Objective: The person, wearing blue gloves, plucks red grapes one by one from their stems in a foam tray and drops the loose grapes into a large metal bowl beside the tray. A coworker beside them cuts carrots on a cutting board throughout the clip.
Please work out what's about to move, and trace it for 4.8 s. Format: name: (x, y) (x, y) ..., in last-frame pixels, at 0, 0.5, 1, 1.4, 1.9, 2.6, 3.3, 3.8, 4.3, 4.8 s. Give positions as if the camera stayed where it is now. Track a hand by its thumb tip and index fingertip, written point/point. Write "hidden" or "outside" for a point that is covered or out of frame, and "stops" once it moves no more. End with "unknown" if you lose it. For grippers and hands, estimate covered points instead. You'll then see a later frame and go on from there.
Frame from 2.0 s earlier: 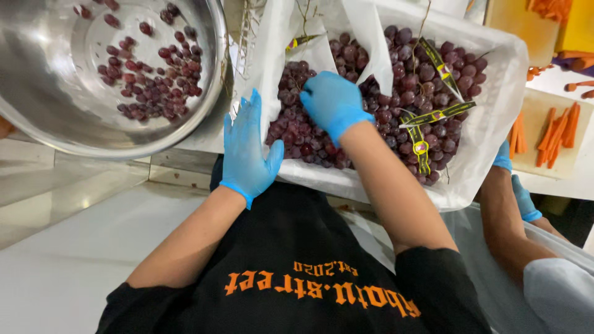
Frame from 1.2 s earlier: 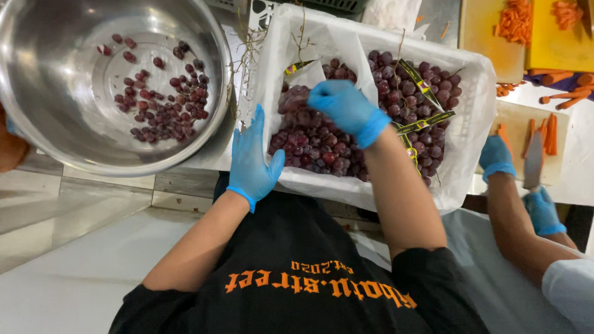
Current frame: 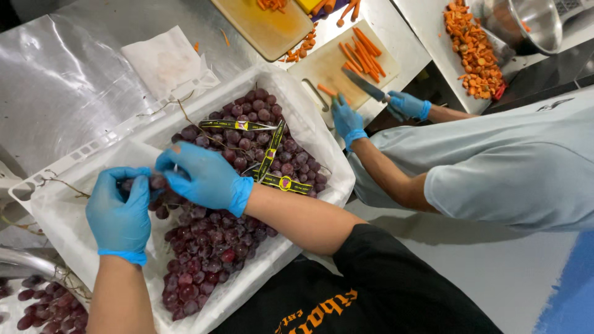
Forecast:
small bunch of red grapes: (156, 189) (156, 183) (163, 193) (151, 195) (159, 193) (160, 189) (173, 191) (163, 188) (162, 181) (165, 180)
left hand: (143, 178)/(137, 175) (149, 185)/(149, 170) (158, 187)/(157, 177) (147, 180)/(143, 175) (159, 185)/(156, 178) (149, 171)/(146, 171) (165, 182)/(163, 178) (150, 172)/(146, 169) (158, 173)/(147, 158) (158, 179)/(152, 167)
right hand: (165, 180)/(160, 166) (159, 178)/(165, 169) (162, 180)/(163, 171) (155, 179)/(155, 171) (162, 180)/(161, 172) (162, 184)/(159, 168) (172, 174)/(175, 166) (166, 165)/(162, 165) (162, 174)/(156, 161) (165, 176)/(165, 167)

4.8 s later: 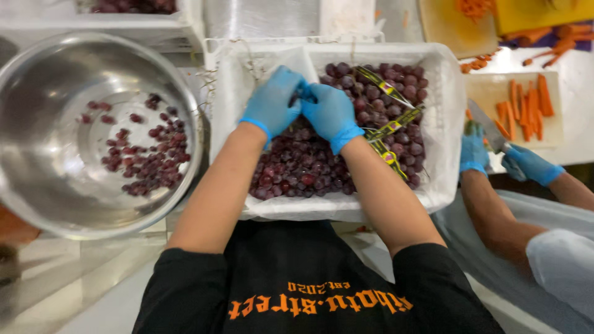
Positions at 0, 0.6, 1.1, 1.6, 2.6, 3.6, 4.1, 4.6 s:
small bunch of red grapes: (299, 104) (302, 117) (287, 112) (301, 112) (307, 114) (276, 86) (277, 99) (304, 118)
left hand: (296, 99)/(299, 87) (300, 107)/(303, 101) (284, 91)/(282, 89) (303, 100)/(303, 93) (299, 92)/(296, 90) (259, 61)/(279, 64) (260, 75)/(260, 82) (301, 110)/(302, 108)
right hand: (301, 101)/(304, 95) (305, 107)/(304, 100) (298, 105)/(302, 101) (308, 96)/(313, 91) (315, 103)/(316, 110) (266, 89)/(270, 74) (289, 106)/(292, 98) (309, 109)/(313, 106)

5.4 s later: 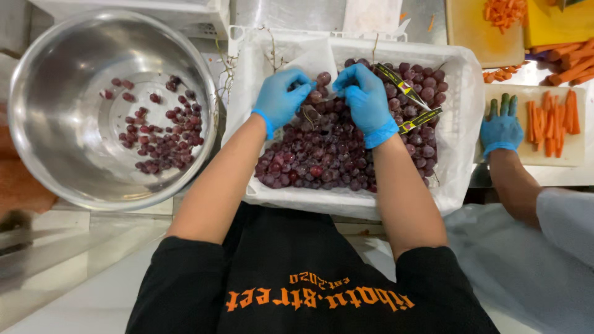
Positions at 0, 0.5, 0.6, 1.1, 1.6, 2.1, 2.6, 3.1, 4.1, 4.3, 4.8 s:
small bunch of red grapes: (317, 96) (318, 101) (319, 101) (307, 108) (308, 110) (310, 101) (312, 104) (314, 102) (324, 100) (321, 99) (311, 98)
left hand: (308, 88)/(308, 88) (313, 93)/(314, 91) (316, 105)/(317, 95) (308, 120)/(315, 112) (310, 120)/(309, 119) (301, 84)/(299, 93) (308, 100)/(306, 103) (313, 111)/(308, 95) (314, 103)/(310, 102) (312, 101)/(309, 101) (307, 89)/(302, 92)
right hand: (343, 88)/(336, 79) (324, 103)/(327, 90) (327, 103)/(327, 93) (318, 116)/(318, 111) (315, 118)/(317, 116) (366, 62)/(356, 81) (315, 107)/(319, 88) (320, 99)/(321, 90) (322, 99)/(322, 92) (319, 99)/(320, 90) (316, 100)/(315, 96)

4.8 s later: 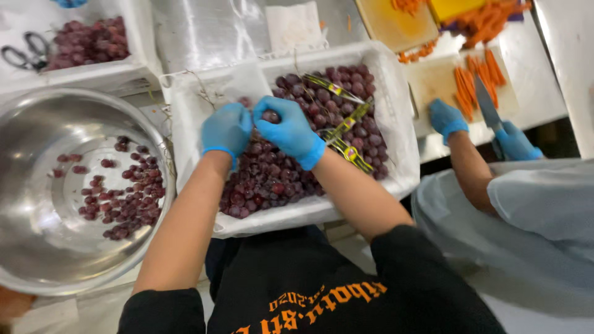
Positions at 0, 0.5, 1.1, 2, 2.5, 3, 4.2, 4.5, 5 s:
small bunch of red grapes: (255, 121) (263, 114) (265, 123) (265, 127) (261, 128) (262, 127) (244, 121) (246, 116) (247, 123)
left hand: (250, 113)/(246, 117) (251, 112)/(251, 108) (259, 118)/(257, 116) (251, 109)/(250, 117) (253, 111)/(255, 119) (255, 114)/(254, 120) (251, 132)/(239, 128) (245, 128)/(242, 125) (248, 125)/(245, 131)
right hand: (259, 121)/(257, 118) (272, 99)/(263, 87) (266, 117)/(264, 111) (281, 92)/(284, 99) (260, 120)/(251, 105) (262, 117)/(259, 112) (276, 99)/(276, 92) (265, 121)/(268, 119) (256, 136)/(253, 119)

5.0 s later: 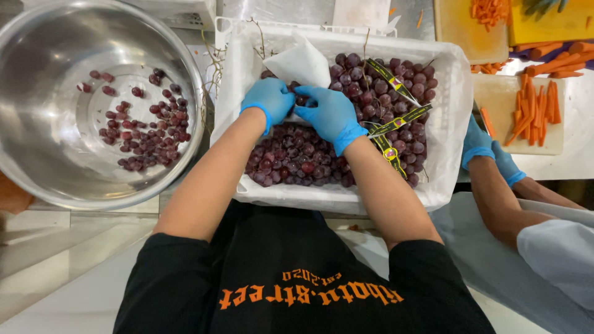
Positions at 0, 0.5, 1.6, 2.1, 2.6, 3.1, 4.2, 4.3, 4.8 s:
small bunch of red grapes: (291, 93) (293, 97) (297, 100) (302, 95) (302, 98) (300, 96) (312, 94) (312, 100) hidden
white paper sheet: (300, 64) (300, 64) (300, 64) (300, 64) (300, 64) (300, 64) (300, 64) (300, 64) (291, 48)
left hand: (291, 95)/(286, 100) (286, 101)/(286, 108) (293, 104)/(289, 103) (302, 98)/(298, 98) (302, 105)/(304, 102) (302, 101)/(298, 98) (309, 91)/(310, 94) (306, 86)/(304, 88) (291, 103)/(287, 102)
right hand: (298, 108)/(299, 90) (283, 115)/(298, 109) outside outside (301, 106)/(304, 96) (306, 97)/(306, 98) (314, 94)/(312, 96) (312, 97)/(312, 100) (318, 27)/(318, 15)

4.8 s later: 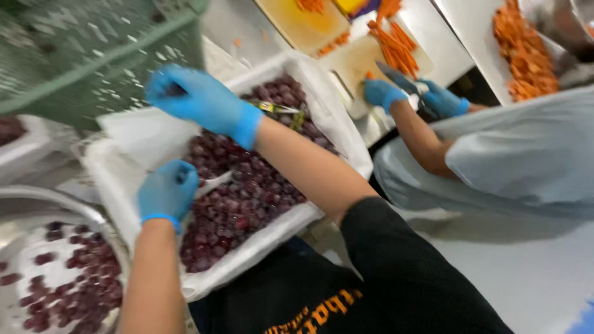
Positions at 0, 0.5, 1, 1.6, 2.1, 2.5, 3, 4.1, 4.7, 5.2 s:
white paper sheet: (148, 137) (138, 133) (135, 113) stops
left hand: (193, 173)/(190, 173) (188, 184)/(190, 183) (134, 154)/(153, 155) outside (214, 174)/(206, 171) (208, 178)/(205, 175) (215, 171)/(202, 163) (208, 165)/(193, 156) (195, 163)/(188, 155) (189, 148)/(191, 146)
right hand: (161, 106)/(155, 96) (130, 117)/(127, 106) outside (205, 152)/(193, 130) (224, 109)/(206, 106) (212, 149)/(201, 131) (200, 160)/(191, 146) (190, 162)/(184, 157) (193, 164)/(189, 155) (191, 150)/(193, 146)

